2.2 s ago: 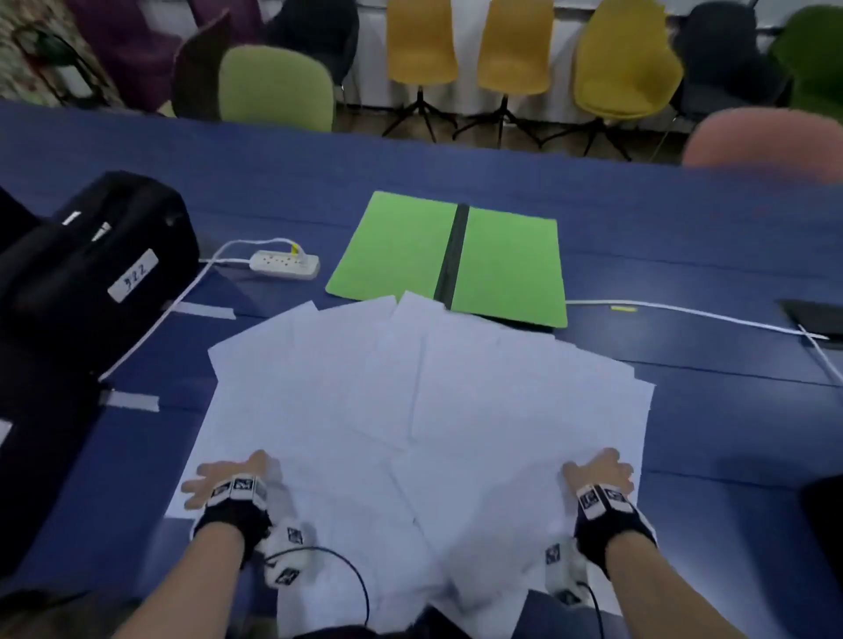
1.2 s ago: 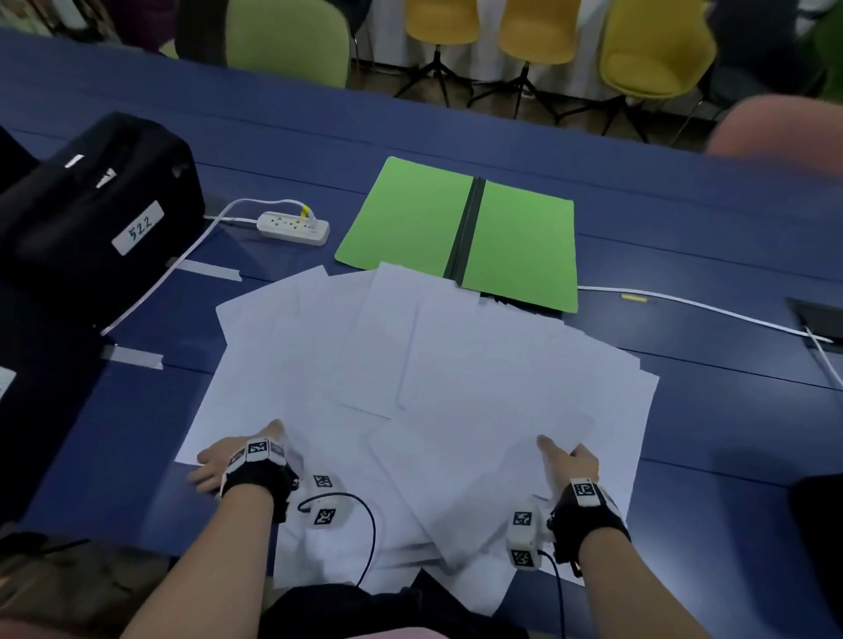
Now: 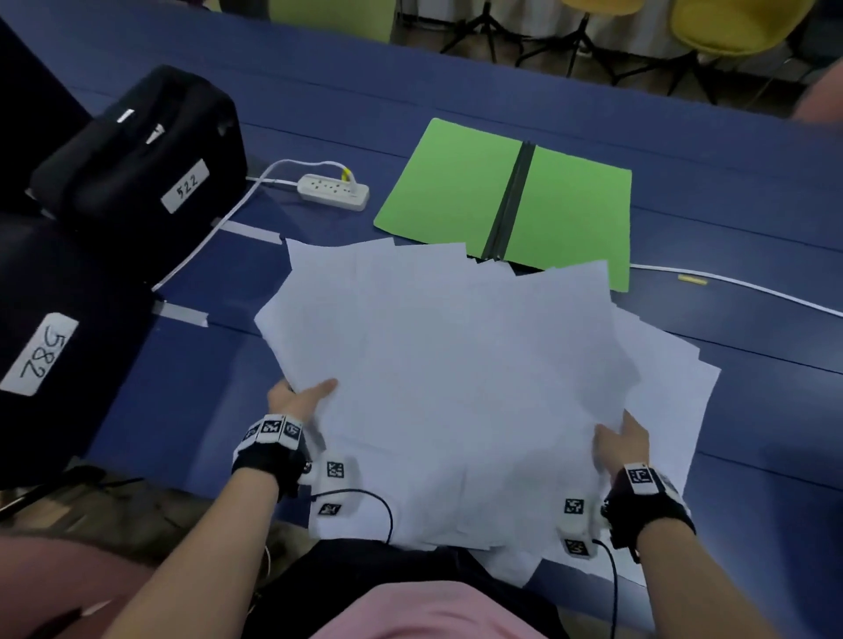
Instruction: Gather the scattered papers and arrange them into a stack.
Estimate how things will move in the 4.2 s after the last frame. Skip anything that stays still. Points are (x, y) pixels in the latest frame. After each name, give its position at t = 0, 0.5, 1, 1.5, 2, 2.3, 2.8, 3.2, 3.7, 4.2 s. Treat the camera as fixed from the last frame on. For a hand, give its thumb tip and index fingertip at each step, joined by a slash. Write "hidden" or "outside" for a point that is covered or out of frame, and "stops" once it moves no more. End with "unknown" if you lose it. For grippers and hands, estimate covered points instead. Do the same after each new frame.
white paper sheets: (464, 402) (461, 407) (461, 412) (475, 411) (477, 415) (476, 418) (470, 407) (502, 394) (462, 408) (457, 404)
left hand: (335, 384)/(318, 380) (369, 380)/(337, 401) (327, 378)/(320, 381) (364, 379)/(311, 400) (346, 414)/(339, 424) (339, 404)/(325, 410) (366, 413)/(330, 407) (346, 409)/(336, 409) (357, 411)/(324, 405) (352, 393)/(329, 402)
right hand: (601, 431)/(599, 412) (560, 440)/(559, 428) (589, 427)/(583, 413) (598, 424)/(619, 432) (613, 461)/(629, 468) (644, 470)/(642, 467) (611, 448)/(607, 444) (720, 430)/(732, 405) (600, 425)/(599, 414) (540, 445)/(550, 432)

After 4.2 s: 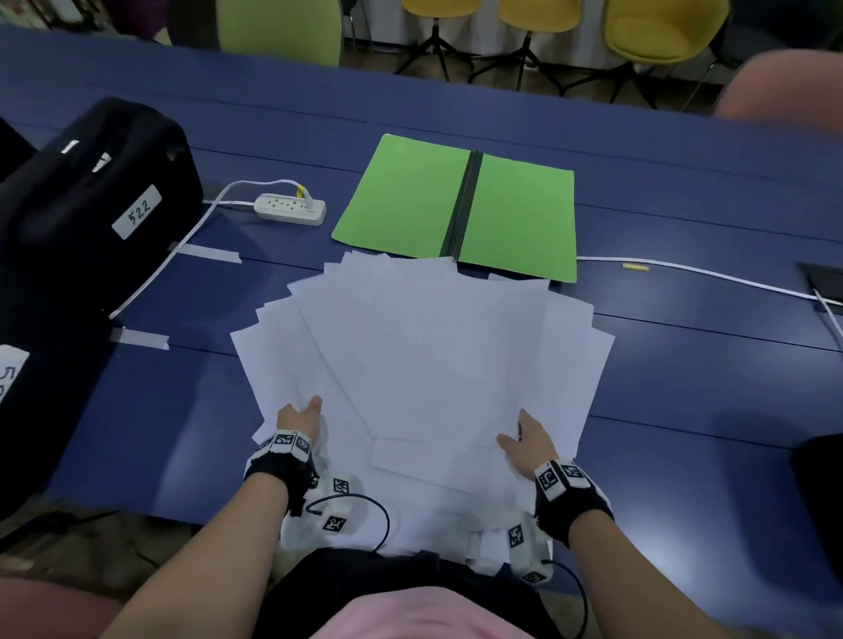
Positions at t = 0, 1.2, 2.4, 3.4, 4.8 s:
left hand: (317, 400)/(296, 412) (343, 400)/(290, 410) (347, 398)/(295, 410) (319, 401)/(310, 406) (343, 392)/(305, 394)
right hand: (503, 433)/(513, 421) (524, 401)/(528, 401) (545, 427)/(549, 410) (626, 348)/(649, 342) (558, 422)/(591, 420)

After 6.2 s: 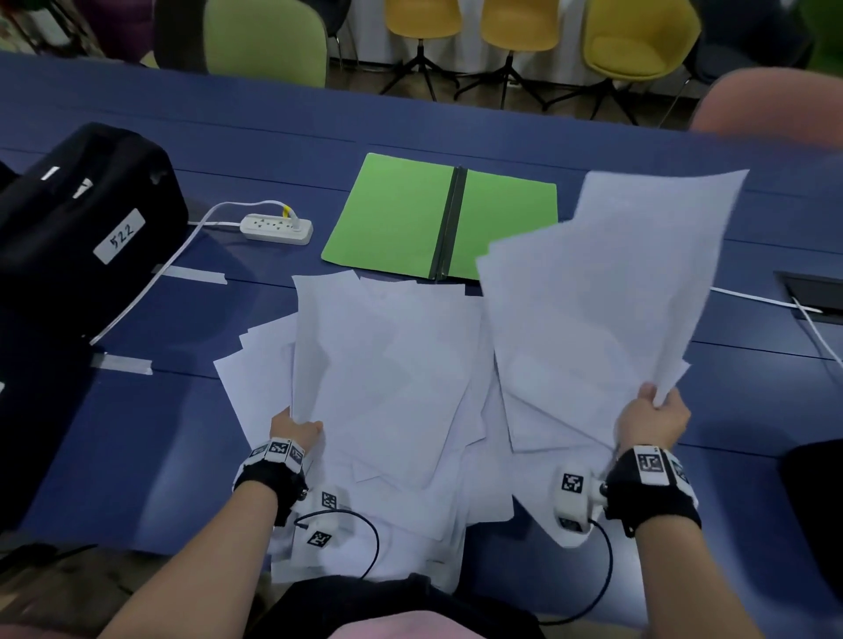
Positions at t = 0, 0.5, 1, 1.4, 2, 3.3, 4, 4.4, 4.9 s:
white paper sheets: (441, 402) (436, 392) (431, 407) (410, 420) (431, 419) (432, 416) (434, 418) (422, 422) (422, 415)
left hand: (314, 427)/(312, 421) (332, 423)/(328, 422) (348, 403)/(309, 413) (328, 412)/(305, 416) (373, 378)/(366, 388) (333, 405)/(327, 406) (342, 401)/(346, 413) (369, 407)/(351, 409) (350, 410)/(315, 395)
right hand: (652, 388)/(647, 376) (570, 345)/(566, 339) (554, 366)/(558, 363) (506, 412)/(531, 414) (520, 418)/(540, 408) (501, 420)/(520, 416) (521, 435)/(528, 423) (480, 418)/(509, 398) (495, 415)/(515, 407)

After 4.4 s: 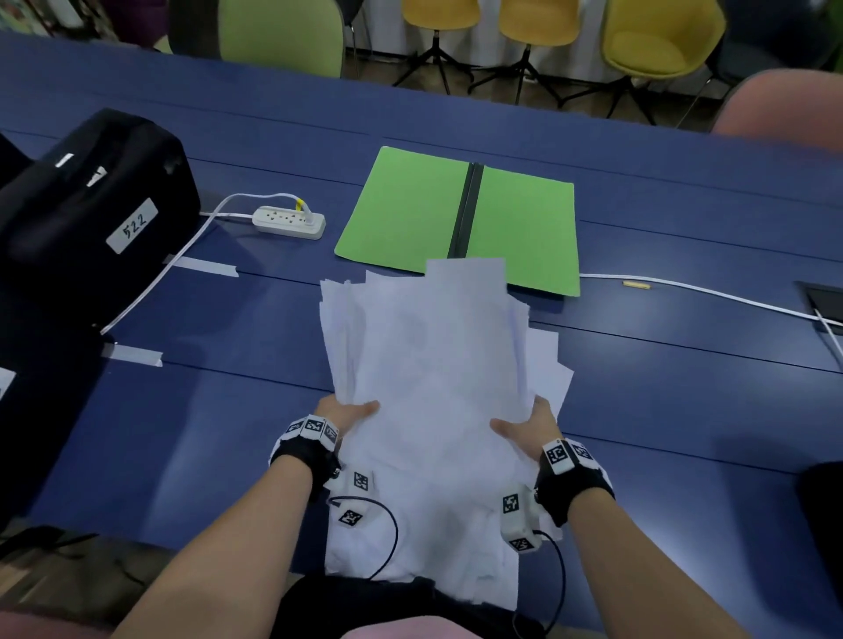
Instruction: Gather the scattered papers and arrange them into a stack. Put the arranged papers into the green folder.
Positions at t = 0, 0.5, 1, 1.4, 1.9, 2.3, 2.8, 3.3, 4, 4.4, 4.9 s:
white paper sheets: (432, 424) (433, 417) (431, 423) (428, 390) (488, 183) (500, 238) (489, 283) (502, 268) (522, 275) (496, 315) (499, 311)
left hand: (380, 408)/(361, 408) (360, 409)/(324, 392) (378, 411)/(357, 405) (365, 434)/(349, 441) (397, 280)/(363, 282) (420, 282)/(407, 261) (418, 320)/(401, 311) (430, 320)/(418, 286) (453, 337)/(447, 289) (438, 364)/(407, 292) (414, 338)/(403, 296)
right hand: (492, 423)/(521, 403) (508, 420)/(527, 412) (497, 417)/(507, 405) (500, 428)/(501, 409) (573, 282)/(580, 295) (539, 304)/(553, 308) (547, 341)/(563, 328) (569, 338)/(579, 322) (587, 321)/(583, 299) (548, 355)/(556, 337) (554, 345)/(564, 334)

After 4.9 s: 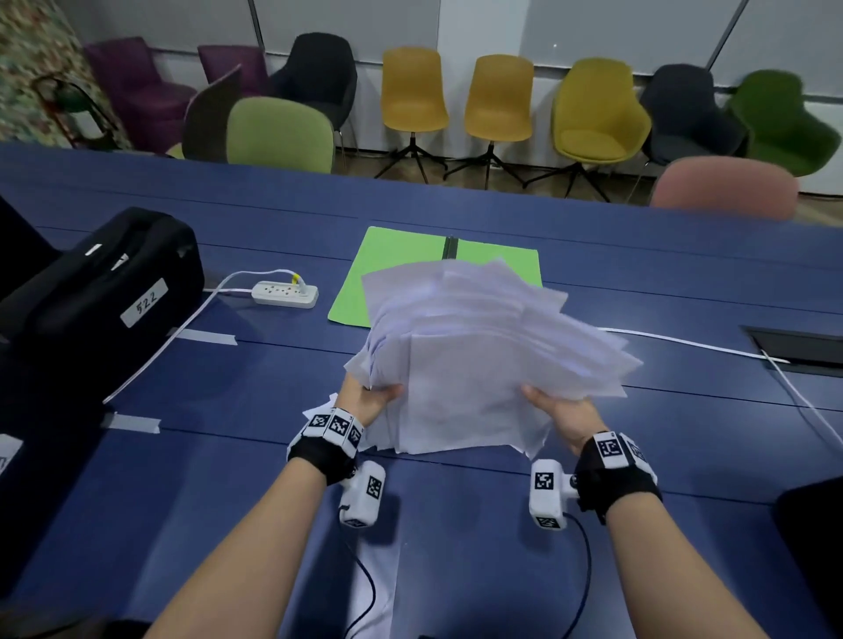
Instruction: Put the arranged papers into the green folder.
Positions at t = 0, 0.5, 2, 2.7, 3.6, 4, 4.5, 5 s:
white paper sheets: (474, 360) (486, 360) (499, 357) (491, 355) (439, 473) (444, 476) (459, 485) (495, 465)
left hand: (401, 387)/(390, 351) (402, 421)/(389, 403) (359, 416)/(369, 401) (369, 389)/(382, 381) (312, 444)/(292, 438) (323, 455)/(312, 450) (350, 430)/(352, 413) (362, 458)/(353, 476)
right hand: (525, 387)/(534, 378) (539, 378)/(560, 373) (556, 371)/(563, 362) (540, 372)/(542, 368) (532, 440)/(544, 437) (495, 448)/(525, 462) (514, 489)/(524, 475) (564, 491)/(587, 493)

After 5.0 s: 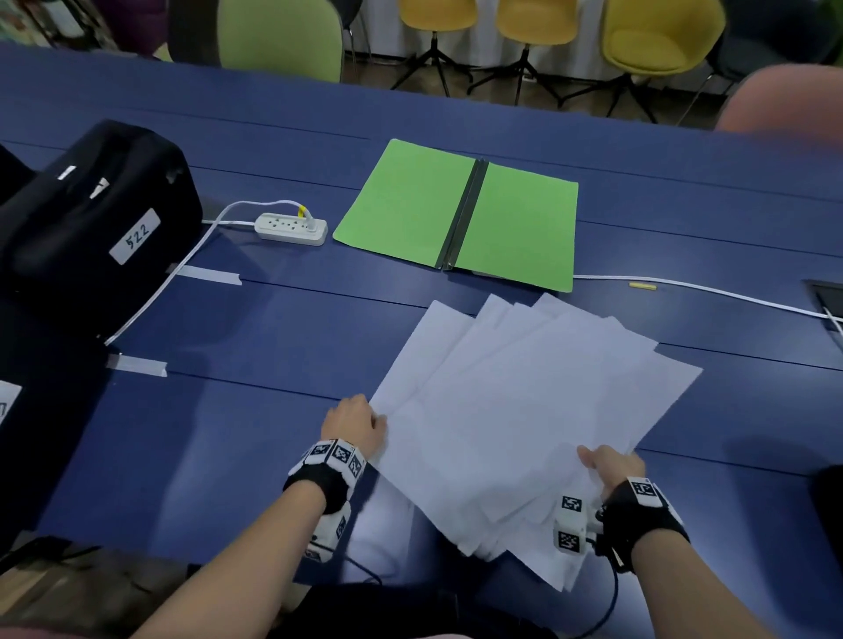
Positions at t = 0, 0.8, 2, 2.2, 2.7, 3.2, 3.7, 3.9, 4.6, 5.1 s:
white paper sheets: (516, 424) (454, 449) (511, 280) (490, 328) (493, 299) (488, 320) (512, 290) (502, 335) (517, 320) (512, 323)
left hand: (376, 412)/(367, 429) (393, 434)/(389, 423) (412, 322)/(409, 279) (414, 348)/(416, 309) (427, 316)/(421, 275) (414, 313)/(417, 285) (437, 312)/(432, 268) (438, 279)/(412, 244) (480, 218)/(432, 279) (478, 204)/(439, 270)
right hand: (587, 454)/(611, 455) (505, 462)/(503, 461) (567, 330)/(571, 316) (550, 342)/(557, 320) (562, 305)/(577, 276) (551, 339)/(555, 296) (580, 307)/(593, 290) (565, 341)/(566, 312) (551, 326)/(566, 300) (551, 327)/(565, 305)

